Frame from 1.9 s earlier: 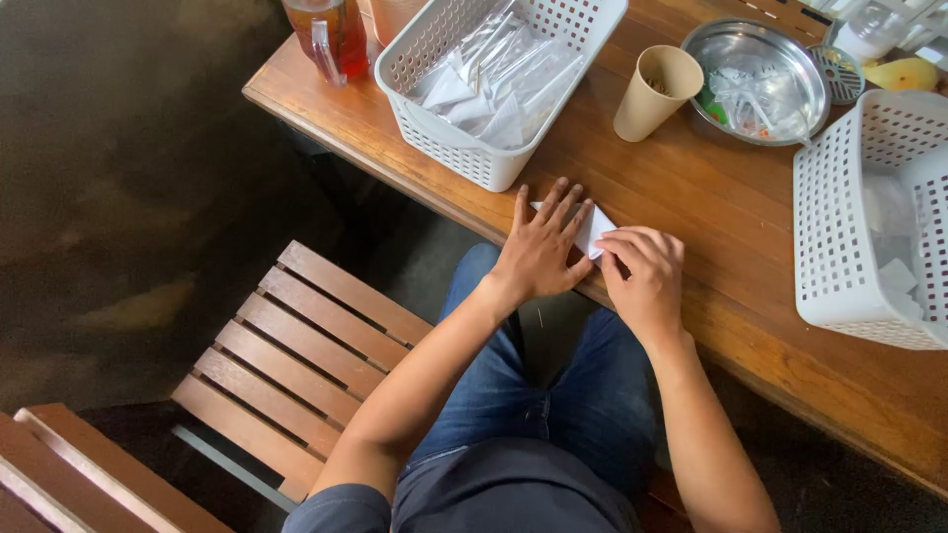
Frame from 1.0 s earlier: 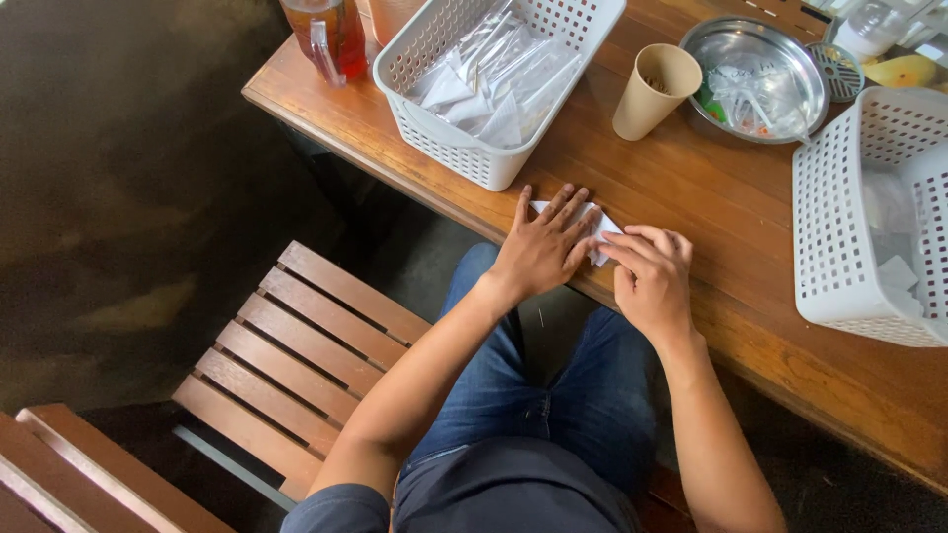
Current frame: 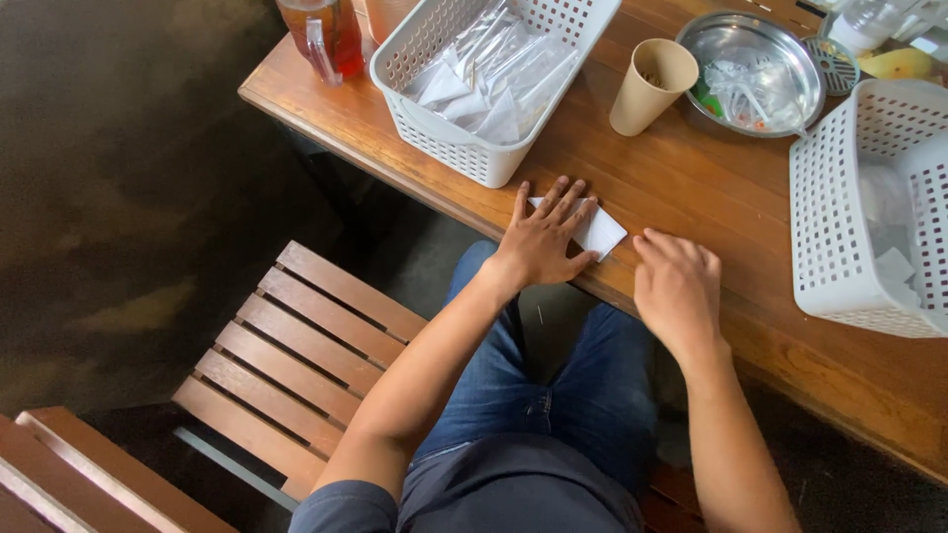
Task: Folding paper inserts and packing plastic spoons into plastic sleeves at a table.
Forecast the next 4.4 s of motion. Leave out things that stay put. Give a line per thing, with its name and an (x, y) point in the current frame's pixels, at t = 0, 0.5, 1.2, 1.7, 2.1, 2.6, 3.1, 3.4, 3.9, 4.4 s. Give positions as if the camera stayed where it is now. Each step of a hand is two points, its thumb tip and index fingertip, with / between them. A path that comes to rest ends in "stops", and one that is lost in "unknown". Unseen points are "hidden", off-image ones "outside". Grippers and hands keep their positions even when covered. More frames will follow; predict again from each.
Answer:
left hand: (596, 254)/(592, 200) (595, 257)/(585, 180) (569, 214)/(570, 205) (567, 215)/(578, 201) (567, 216)/(572, 200) (579, 221)/(577, 214) (571, 212)/(570, 210) (573, 219)/(572, 217) (564, 225)/(581, 214) (569, 233)/(581, 217)
right hand: (645, 264)/(636, 243) (611, 239)/(625, 219) (592, 215)/(601, 204) (639, 202)/(619, 182) (600, 215)/(619, 180) (575, 223)/(598, 180) (606, 206)/(615, 180) (581, 220)/(589, 214) (595, 223)/(592, 212) (605, 216)/(591, 208)

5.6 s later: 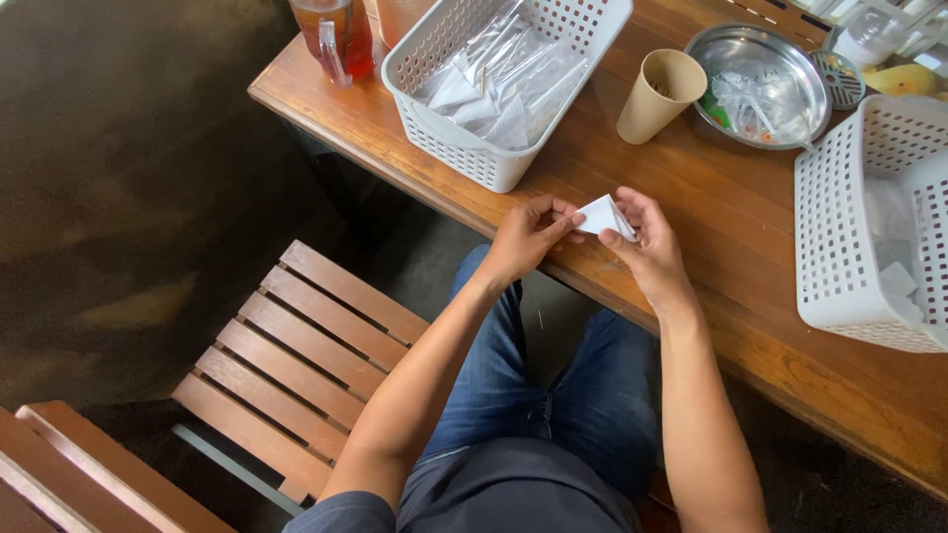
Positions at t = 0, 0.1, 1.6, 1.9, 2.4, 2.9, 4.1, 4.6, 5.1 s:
folded white paper napkin: (603, 218) (601, 218) (585, 210) (577, 220) (585, 219) (583, 220) (584, 215) (590, 204) (593, 197)
left hand: (581, 218)/(581, 217) (582, 224)/(581, 218) (570, 266)/(574, 217) (570, 279)/(584, 229) (584, 281)/(590, 231) (591, 275)/(600, 231) (590, 269)/(601, 226) (599, 256)/(607, 217) (610, 250)/(604, 198)
right hand: (590, 235)/(613, 195) (590, 235)/(602, 231) (573, 256)/(574, 219) (584, 247)/(587, 208) (849, 206)/(843, 181) (848, 257)/(871, 209) unknown

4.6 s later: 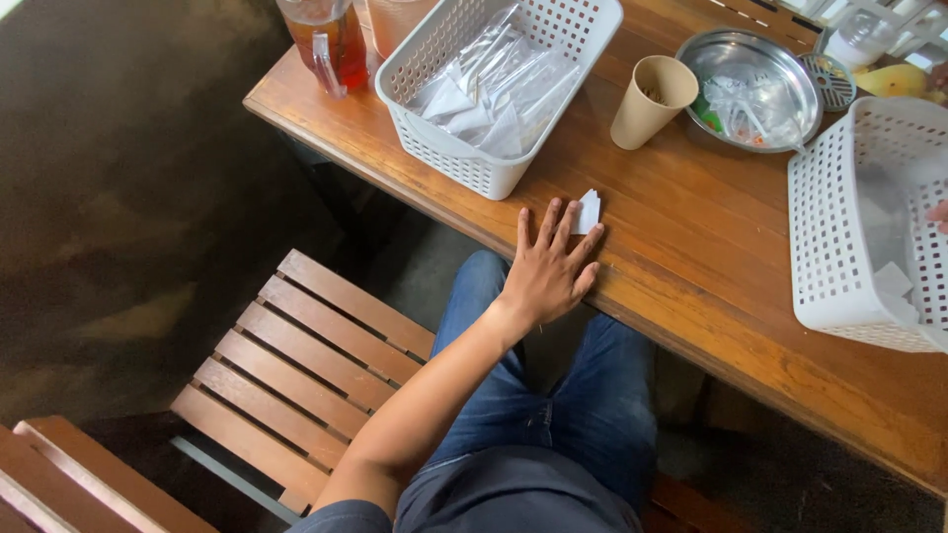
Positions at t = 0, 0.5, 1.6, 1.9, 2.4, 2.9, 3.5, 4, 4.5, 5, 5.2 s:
folded white paper napkin: (585, 213) (588, 207) (583, 213) (583, 213) (579, 210) (600, 204) (598, 201) (613, 193) (606, 219) (630, 191) (623, 196)
clear plastic sleeve: hidden (884, 205) (569, 266) (540, 268) (538, 258) (527, 255) (550, 275) (544, 265) (556, 255) (563, 226) (565, 229)
left hand: (595, 265)/(602, 225) (606, 259)/(598, 208) (571, 280)/(555, 208) (548, 248)/(552, 248) (549, 236)/(546, 234) (532, 213)/(549, 203) (579, 224)/(584, 231) (562, 198)/(577, 209) (585, 238)/(593, 255) (573, 224)/(571, 233) (578, 230)/(576, 231)

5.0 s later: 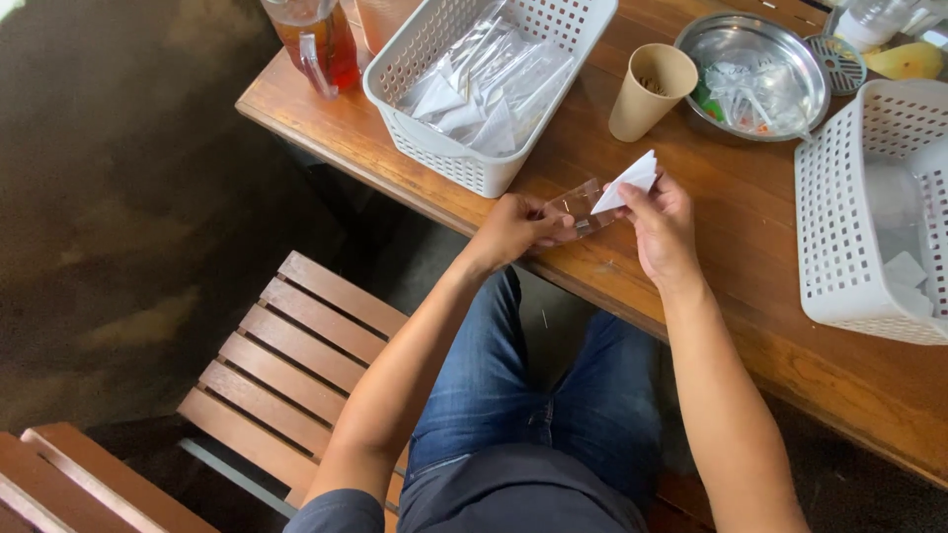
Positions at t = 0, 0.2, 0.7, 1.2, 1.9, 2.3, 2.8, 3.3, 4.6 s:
folded white paper napkin: (630, 182) (623, 188) (609, 191) (606, 193) (587, 196) (576, 195) (568, 189) (567, 188) (574, 195)
clear plastic sleeve: (563, 219) (565, 222) (568, 229) (574, 240) (571, 240) (576, 221) (569, 214) (569, 213) (570, 222)
left hand: (572, 217)/(571, 226) (577, 223)/(576, 224) (587, 222)/(594, 223) (596, 221)/(599, 221) (594, 224)/(595, 217) (579, 219)/(587, 218) (570, 213)/(583, 209) (568, 212)/(583, 205) (571, 222)/(589, 206)
right hand: (615, 185)/(627, 178) (610, 191)/(619, 181) (612, 189)/(615, 184) (608, 191)/(616, 188) (595, 203)/(604, 207) (697, 155)/(680, 158) (755, 116)/(756, 121) (776, 89)/(772, 117) (741, 110)/(738, 120)

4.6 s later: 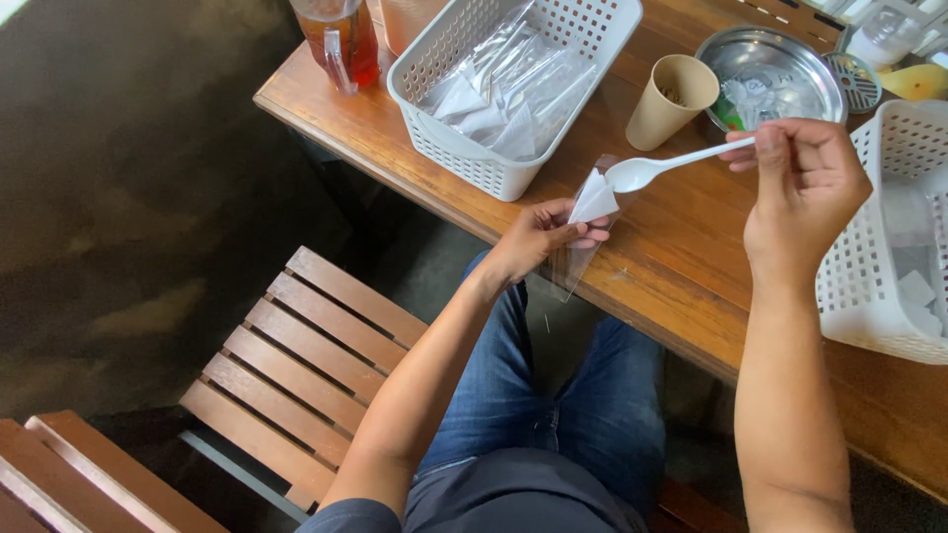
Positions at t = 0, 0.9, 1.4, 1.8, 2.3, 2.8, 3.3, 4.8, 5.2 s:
folded white paper napkin: (592, 200) (599, 227) (603, 248) (588, 249) (570, 283) (551, 302) (572, 253) (540, 234) (536, 232)
clear plastic sleeve: (585, 227) (593, 230) (609, 250) (587, 276) (588, 271) (582, 268) (605, 242) (572, 208) (565, 211)
white plastic spoon: (677, 161) (637, 244) (673, 248) (638, 228) (613, 241) (597, 253) (613, 240) (572, 209) (565, 211)
left hand: (586, 226)/(605, 212) (583, 238)/(603, 224) (593, 281)/(624, 259) (599, 274)/(621, 265) (606, 272)/(626, 249) (600, 268)/(624, 232) (586, 273)/(592, 274) (558, 245)/(566, 245) (553, 246)/(565, 243)
right hand: (769, 122)/(764, 131) (683, 264)/(688, 250) (747, 238)/(780, 231) (709, 173)/(733, 175) (658, 189)/(672, 177) (632, 220)/(647, 203) (676, 201)/(680, 186) (710, 94)/(708, 89) (672, 68)/(685, 147)

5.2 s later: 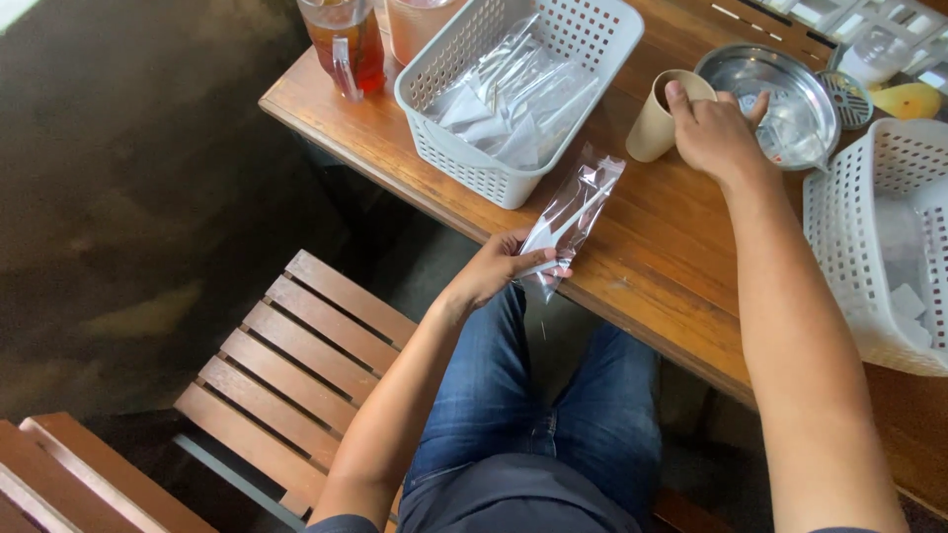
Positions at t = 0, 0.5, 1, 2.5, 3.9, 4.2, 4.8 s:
right hand: (674, 84)/(685, 161) (666, 87)/(686, 150) (664, 86)/(672, 120) (676, 74)/(659, 116) (682, 127)/(667, 136) (668, 109)/(664, 113) (702, 71)/(708, 61)

